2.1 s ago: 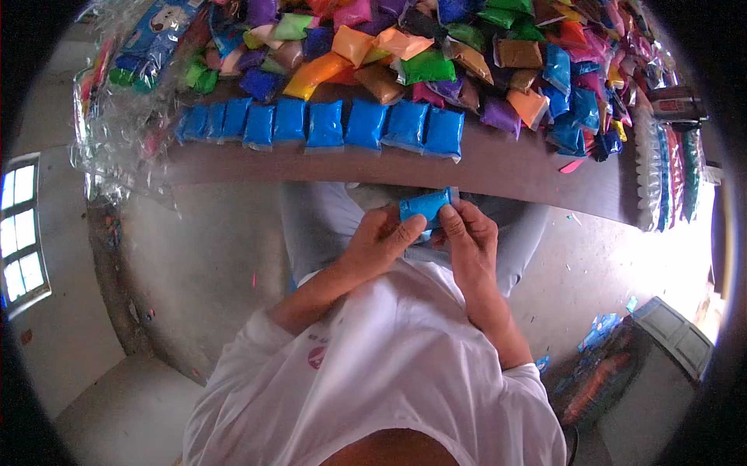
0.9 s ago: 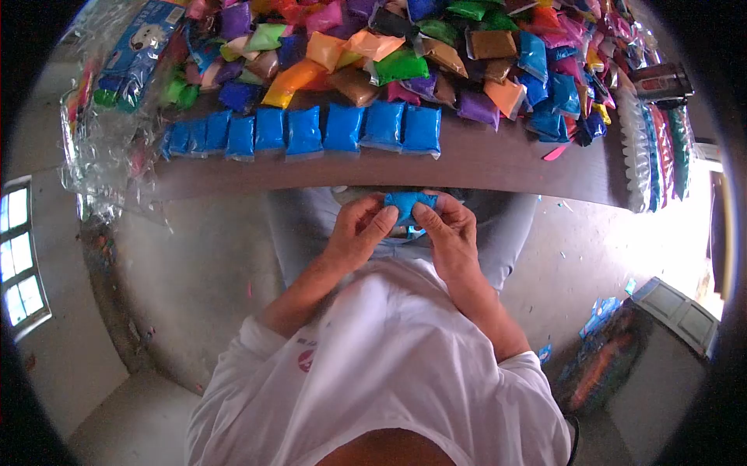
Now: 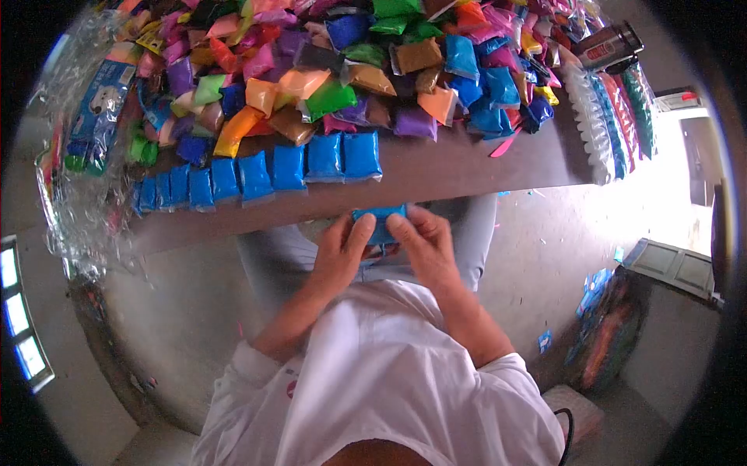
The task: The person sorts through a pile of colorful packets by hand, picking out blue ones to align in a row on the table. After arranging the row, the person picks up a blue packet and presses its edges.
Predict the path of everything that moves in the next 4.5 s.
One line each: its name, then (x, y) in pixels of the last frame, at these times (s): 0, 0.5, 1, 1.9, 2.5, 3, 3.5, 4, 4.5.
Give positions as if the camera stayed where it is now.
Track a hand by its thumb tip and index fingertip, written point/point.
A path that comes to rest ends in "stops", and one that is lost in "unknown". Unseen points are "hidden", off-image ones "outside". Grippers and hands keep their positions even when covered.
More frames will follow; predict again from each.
light blue packet: (379, 223) (491, 146) (492, 144) (520, 83) (499, 56) stops
left hand: (366, 211)/(374, 218) (388, 223)/(390, 237) (378, 229)/(378, 239) (358, 237)/(361, 248) (293, 201)/(300, 208) (314, 201)/(309, 203) (328, 212)/(320, 216) (328, 216)/(320, 221) (324, 220)/(315, 225)
right hand: (393, 219)/(386, 222) (508, 147)/(499, 146) (508, 146)/(499, 145) (543, 98)/(539, 100) (566, 95)/(559, 95) (428, 194)/(434, 191) (427, 191)/(430, 189) (388, 193)/(398, 168) (350, 181)/(349, 147)

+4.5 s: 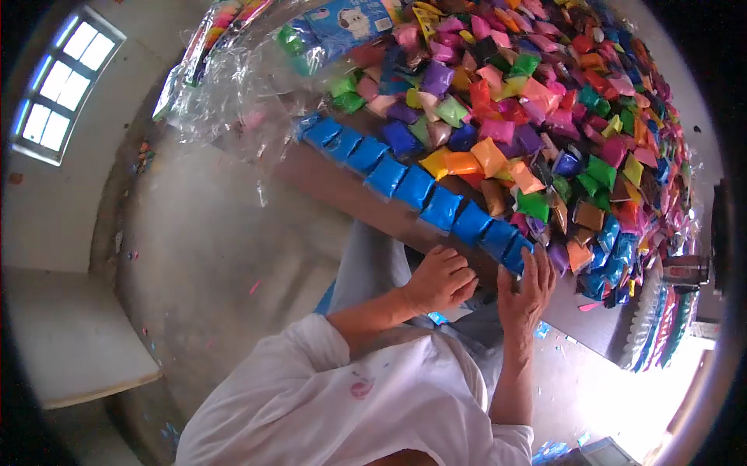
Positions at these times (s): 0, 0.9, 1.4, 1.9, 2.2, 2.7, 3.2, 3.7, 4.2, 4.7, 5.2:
blue packet: (518, 254) (485, 236) (470, 225) (492, 241) stops
blue packet: (498, 239) (465, 219) (449, 216) (456, 220) (461, 223) (468, 227) stops
blue packet: (472, 223) (439, 208) (433, 204) (437, 202) (436, 200) (440, 206) (443, 212) stops
blue packet: (441, 207) (415, 187) (414, 186) (416, 186) (415, 187) (419, 192) (419, 199) stops
blue packet: (414, 186) (393, 170) (386, 160) (390, 166) (386, 163) (398, 175) stops
left hand: (471, 279)/(466, 279) (398, 175)/(393, 167) (385, 167)/(380, 162) (392, 179)/(389, 170) (385, 173)/(383, 164) (371, 167)/(367, 162) stops
right hand: (508, 268)/(528, 248) (470, 250)/(486, 223) (454, 242)/(464, 217) (433, 235)/(445, 206) (424, 219)/(437, 198) (407, 217)/(420, 197) (477, 267)/(486, 248) (521, 216)/(529, 195) (600, 152)/(595, 136) (624, 119)/(628, 114) (513, 51)/(514, 31)

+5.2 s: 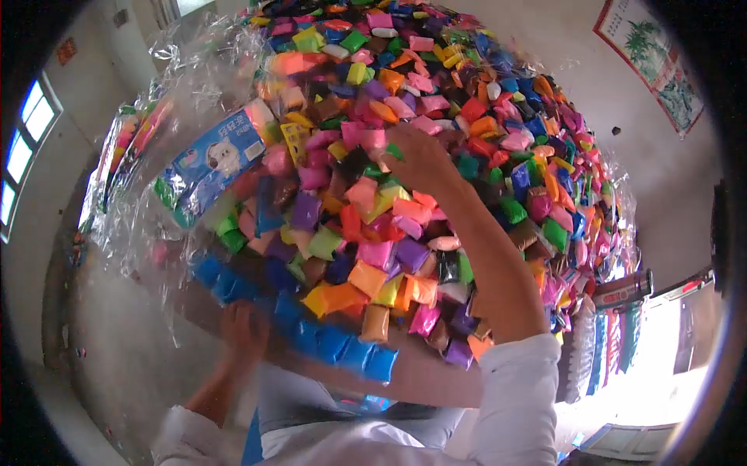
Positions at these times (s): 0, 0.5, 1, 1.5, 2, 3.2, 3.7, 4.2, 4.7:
light blue packet: hidden hidden hidden hidden hidden (473, 112) (473, 112) (473, 112) (514, 124)
clear plastic bag: hidden (504, 69) (504, 69) (504, 69) (504, 69) (386, 61) (335, 62) stops
right hand: (383, 160)/(385, 131) (418, 124)/(432, 105) (541, 143)/(547, 140) (475, 108)/(480, 119) (389, 118)/(421, 110) (376, 80)/(376, 77) (432, 58)/(430, 64) (488, 124)/(492, 114) (525, 118)/(521, 109)

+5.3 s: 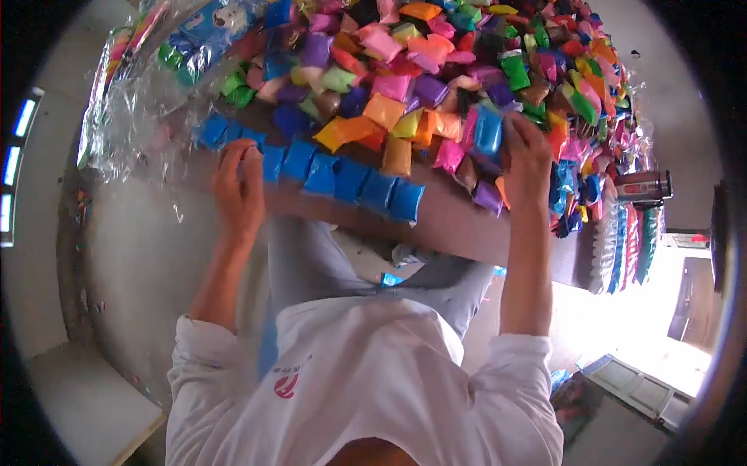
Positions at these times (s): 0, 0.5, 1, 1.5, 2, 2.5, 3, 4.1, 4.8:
light blue packet: (487, 132) (437, 255) (440, 246) (476, 211) (486, 216) (485, 221) (447, 240) (424, 251) (426, 253)
crumpled pink packet: (469, 128) (423, 249) (425, 253) (440, 190) (436, 88) (451, 89) stops
left hand: (255, 152)/(255, 147) (436, 266)/(432, 271) (422, 236)/(432, 248) (437, 173)/(439, 197) (426, 72)/(437, 99) (449, 150)/(445, 174) (457, 254)/(447, 242) (436, 263)/(420, 254) (437, 267)/(420, 257)
right hand: (505, 123)/(500, 117) (450, 247)/(449, 242) (465, 238)/(459, 234) (496, 228)/(492, 220) (505, 221)/(500, 213) (496, 221)/(490, 213) (450, 248)/(442, 246) (443, 255)/(444, 253) (449, 262)/(440, 252)

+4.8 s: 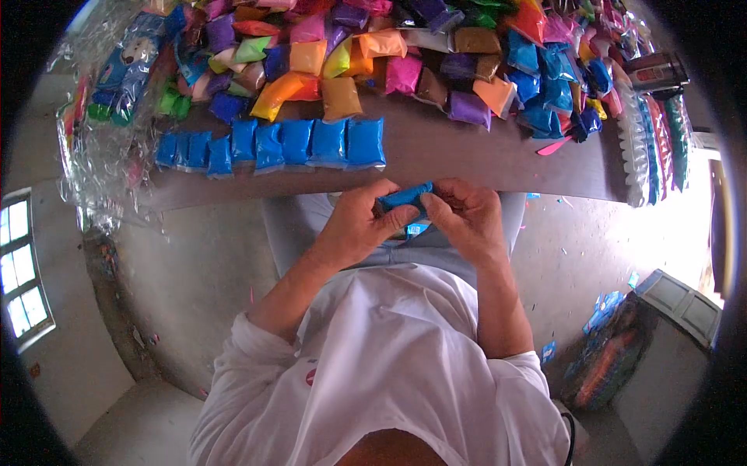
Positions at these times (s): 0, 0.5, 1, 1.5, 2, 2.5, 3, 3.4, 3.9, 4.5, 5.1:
light blue packet: (406, 198) (407, 198) (411, 200) (412, 191) (412, 193) (406, 181) (402, 154) (402, 154) (398, 147) stops
left hand: (417, 213)/(399, 205) (415, 212)/(398, 205) (415, 218)/(400, 200) (401, 198)/(388, 200) (406, 197)/(390, 199) (396, 191)/(399, 213) (404, 178)/(421, 206) (405, 174)/(419, 207) (410, 210)/(408, 231) (369, 204)/(373, 219) (370, 202)/(375, 215)
right hand: (436, 202)/(422, 192) (435, 202)/(429, 192) (432, 202)/(422, 191) (434, 198)/(423, 178) (428, 196)/(421, 183) (430, 173)/(428, 164) (446, 162)/(443, 148) (438, 191)/(428, 173) (423, 188)/(403, 150) (417, 199)/(409, 172) (391, 184)/(392, 147)

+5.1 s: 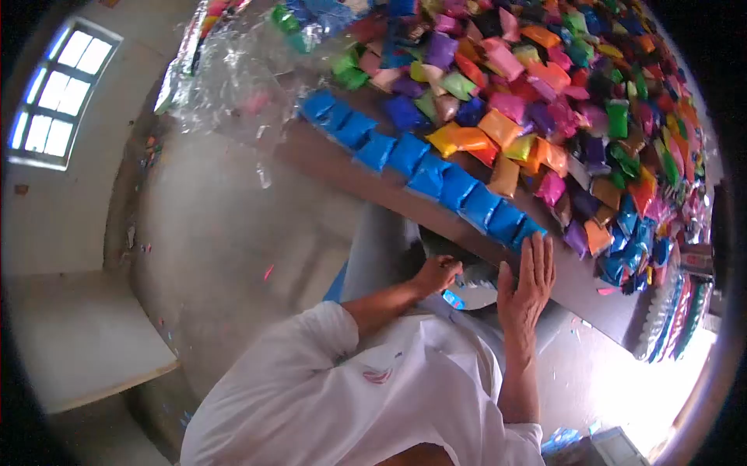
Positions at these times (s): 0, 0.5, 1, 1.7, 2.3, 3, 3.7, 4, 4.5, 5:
light blue packet: (529, 236) (527, 239) (527, 239) (532, 248) (551, 251) (532, 237) stops
right hand: (509, 265)/(527, 239) (520, 275)/(536, 258) (521, 286)/(528, 284) (525, 258)/(542, 231) (569, 257)/(565, 250) (538, 263)/(544, 261) (542, 252)/(549, 242) (524, 248)/(535, 231) (533, 280)/(542, 276) (626, 283)/(630, 282)

